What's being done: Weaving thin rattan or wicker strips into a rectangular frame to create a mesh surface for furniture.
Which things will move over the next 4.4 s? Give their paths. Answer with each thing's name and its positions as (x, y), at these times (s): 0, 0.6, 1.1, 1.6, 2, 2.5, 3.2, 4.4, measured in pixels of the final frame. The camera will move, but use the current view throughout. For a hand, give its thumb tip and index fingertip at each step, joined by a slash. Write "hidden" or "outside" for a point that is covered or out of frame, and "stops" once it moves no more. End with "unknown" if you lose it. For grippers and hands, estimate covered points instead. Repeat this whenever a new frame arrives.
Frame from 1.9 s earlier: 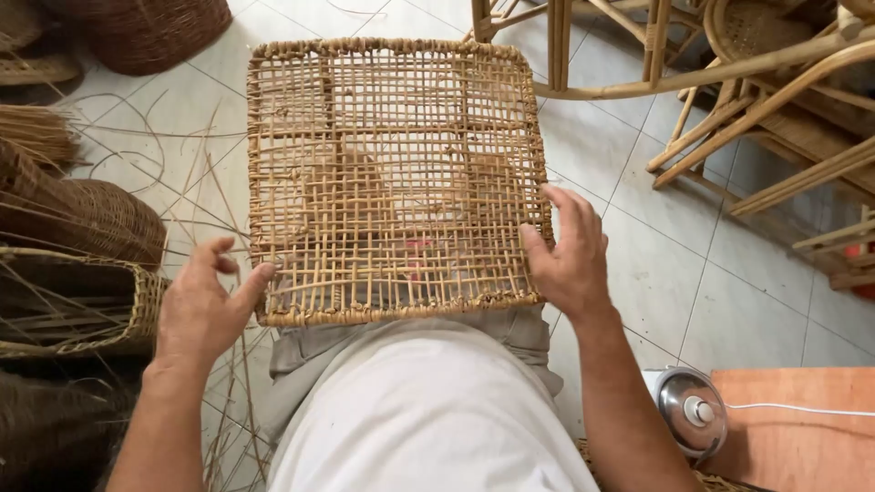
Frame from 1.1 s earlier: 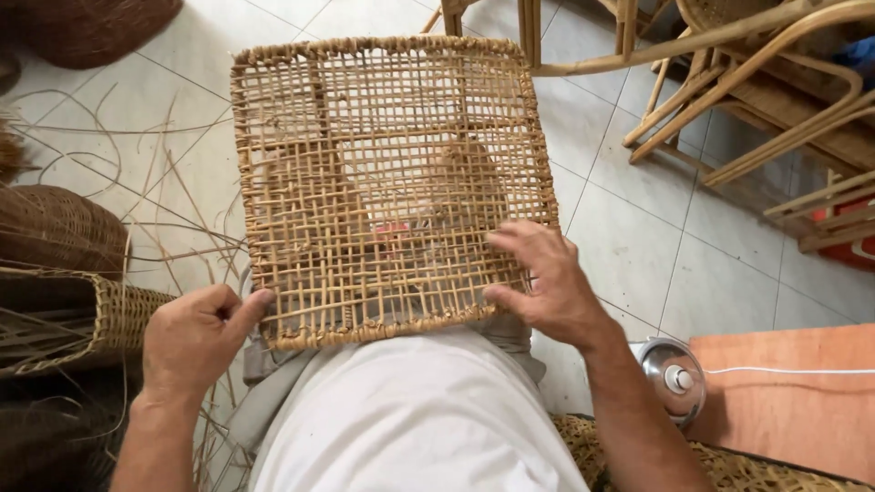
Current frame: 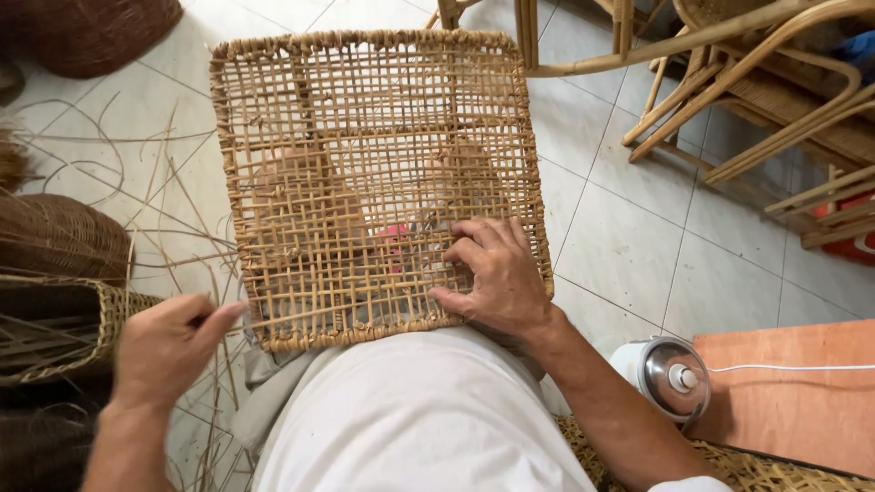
long thin rattan strip: (308, 313) (290, 335) (348, 304) (336, 259) (361, 209) (515, 280) (551, 263) (223, 451)
left hand: (235, 306)/(211, 332) (219, 314)/(188, 325) (304, 258)/(286, 300) (119, 326)/(118, 339) (272, 251)/(280, 259) (321, 287)/(336, 298) (303, 317)/(330, 292) (335, 332)/(324, 328)
right hand: (435, 293)/(447, 263) (372, 317)/(336, 255) (424, 348)/(414, 354) (565, 236)/(560, 264) (408, 285)/(375, 223) (396, 261)/(377, 254) (397, 275)/(378, 272) (318, 334)/(340, 331)

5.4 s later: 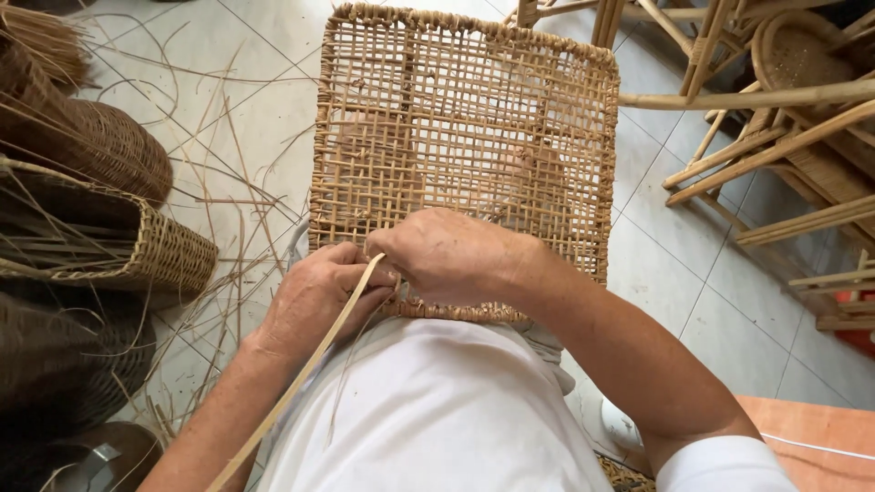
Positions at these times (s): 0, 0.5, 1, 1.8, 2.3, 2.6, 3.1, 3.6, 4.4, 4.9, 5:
long thin rattan strip: (294, 390) (307, 392) (157, 265) (106, 173) (120, 270) (116, 201) (114, 370) (93, 241) (78, 197) (85, 143) (305, 188)
left hand: (390, 298)/(386, 290) (386, 297)/(374, 297) (383, 293)/(376, 288) (385, 297)/(386, 289) (395, 308)/(395, 279) (383, 307)/(386, 274) (387, 299)/(390, 280) (389, 305)/(395, 279) (393, 276)/(387, 268) (350, 262)/(346, 258) (290, 255)/(291, 251)
right hand: (394, 252)/(389, 268) (411, 254)/(403, 268) (434, 276)/(433, 285) (434, 312)/(436, 308) (436, 308)/(437, 305) (441, 314)/(442, 309) (429, 281)/(430, 290) (446, 289)/(439, 287) (453, 280)/(438, 285) (439, 270)/(428, 268) (433, 268)/(430, 266)

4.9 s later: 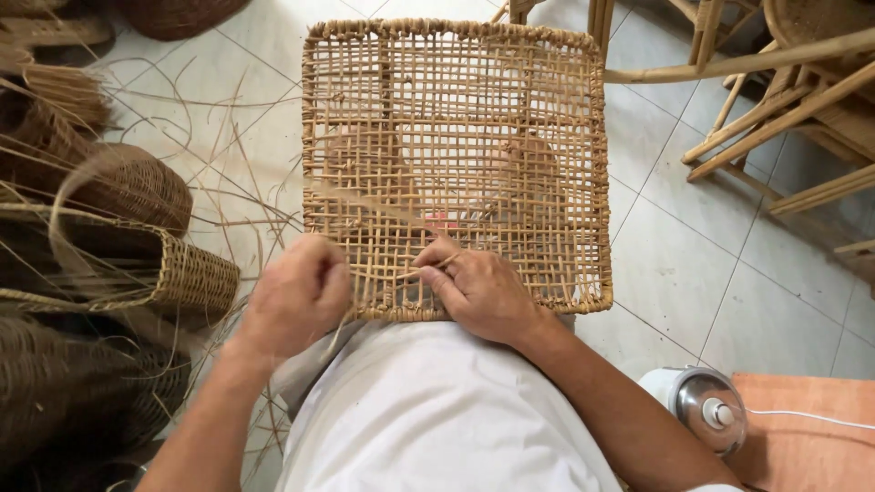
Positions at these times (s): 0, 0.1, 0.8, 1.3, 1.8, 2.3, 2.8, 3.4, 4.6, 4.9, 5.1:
long thin rattan strip: (75, 184) (289, 206) (117, 316) (78, 341) (187, 272) (374, 285) (344, 279) (355, 291) (381, 239) (218, 124) (443, 152)
left hand: (342, 272)/(338, 269) (284, 271)/(285, 267) (334, 296)/(331, 247) (256, 279)/(263, 274) (60, 271)/(63, 231) (355, 301)/(353, 279) (326, 281)/(312, 282) (332, 302)/(319, 301) (316, 255)/(324, 242) (167, 252)/(186, 262) (265, 246)/(283, 266)
right hand: (426, 273)/(416, 272) (421, 272)/(419, 270) (398, 300)/(395, 269) (400, 284)/(393, 267) (405, 287)/(393, 272) (412, 281)/(401, 270) (568, 252)/(603, 208) (592, 247)/(618, 210) (494, 211)/(451, 230) (451, 295)/(442, 252) (421, 241)/(410, 225)

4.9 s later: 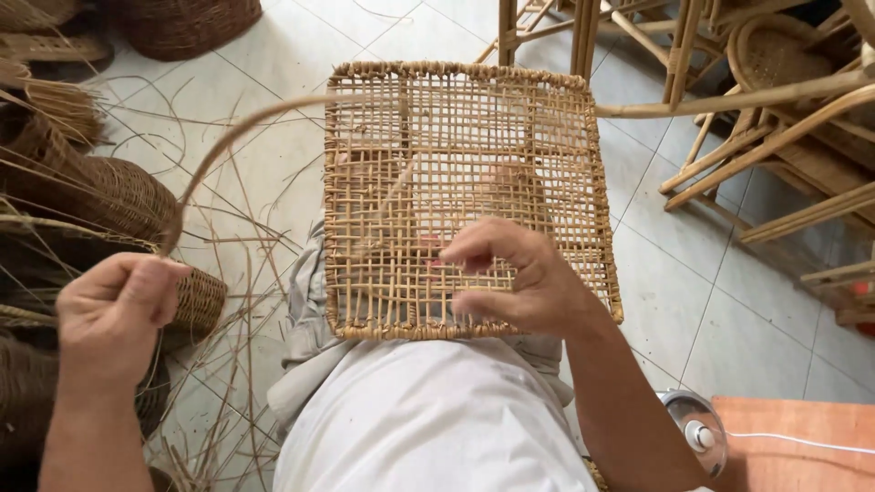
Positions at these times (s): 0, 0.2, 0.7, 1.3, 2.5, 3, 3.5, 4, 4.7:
long thin rattan strip: (226, 141) (444, 173) (450, 231) (494, 273) (133, 386) (54, 357) (61, 251) (60, 243) (59, 150)
left hand: (169, 266)/(187, 277) (268, 261)/(286, 281) (367, 244)/(358, 278) (369, 289)/(368, 311) (381, 327)/(382, 316) (388, 318)/(375, 303) (388, 320)/(394, 285) (393, 315)/(389, 281) (392, 322)/(384, 255)
right hand: (458, 308)/(448, 267) (423, 257)/(412, 241) (415, 289)/(391, 275) (425, 276)/(405, 268) (420, 286)/(420, 294) (391, 291)/(401, 304) (420, 293)/(419, 303) stops

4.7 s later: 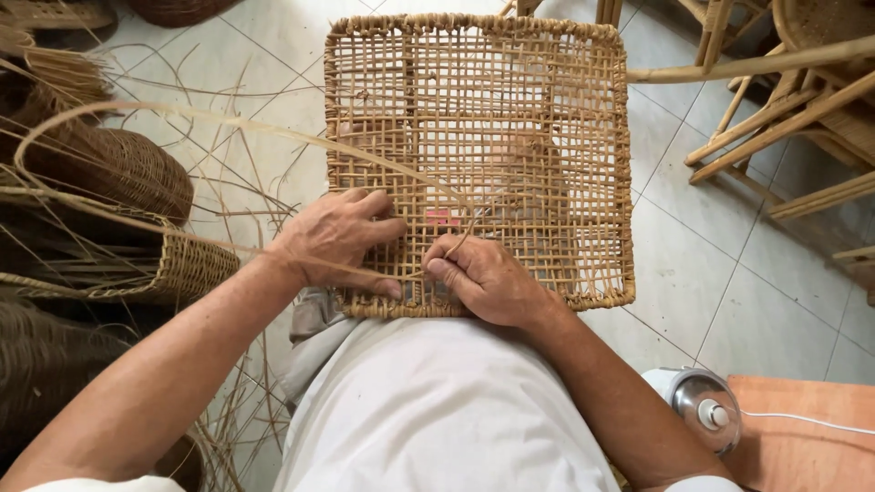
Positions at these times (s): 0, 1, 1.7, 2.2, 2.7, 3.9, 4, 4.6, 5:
long thin rattan strip: (62, 118) (94, 368) (116, 97) (533, 241) (519, 303) (280, 390) (293, 395) (142, 261) (144, 305)
left hand: (403, 298)/(396, 231) (396, 300)/(389, 282) (394, 270)/(406, 259) (394, 279)/(403, 264) (376, 299)/(391, 282) (391, 346)/(407, 336) (389, 348)/(405, 337) (377, 306)/(389, 292) (396, 297)/(395, 286)
right hand: (433, 266)/(431, 276) (398, 260)/(404, 279) (463, 259)/(449, 266) (436, 266)/(418, 271) (446, 267)/(432, 269) (436, 289)/(429, 285) (436, 278)/(430, 277) (447, 266)/(442, 276) (448, 266)/(440, 276)

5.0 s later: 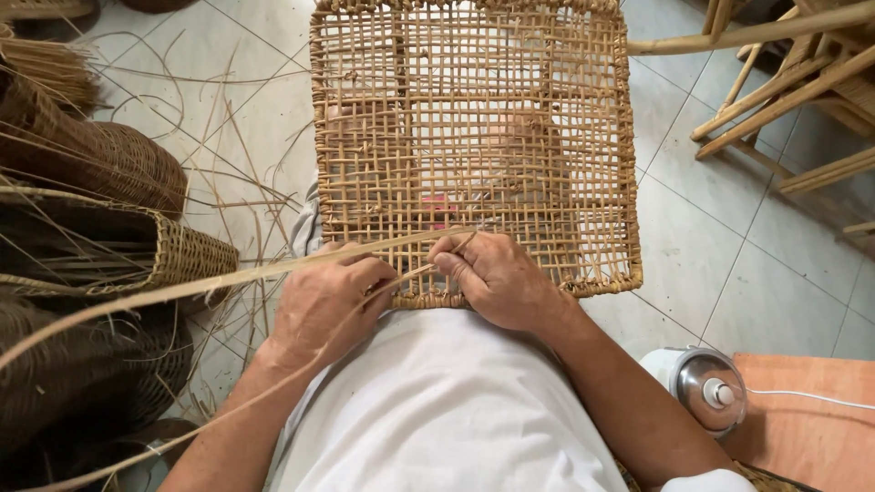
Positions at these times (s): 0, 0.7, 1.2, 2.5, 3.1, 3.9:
square woven rattan panel: (476, 148) (470, 148) (473, 146) (480, 153) (493, 176) (487, 176)
long thin rattan strip: (123, 303) (115, 353) (106, 296) (85, 222) (331, 291) (375, 287)
left hand: (391, 288)/(389, 277) (386, 297)/(385, 282) (385, 298)/(389, 285) (322, 282)/(312, 279) (179, 297)/(184, 222) (351, 304)/(354, 290)
right hand: (442, 257)/(434, 267) (407, 243)/(413, 259) (439, 250)/(439, 264) (418, 269)/(415, 266) (409, 280)/(401, 271) (391, 303)/(395, 248)

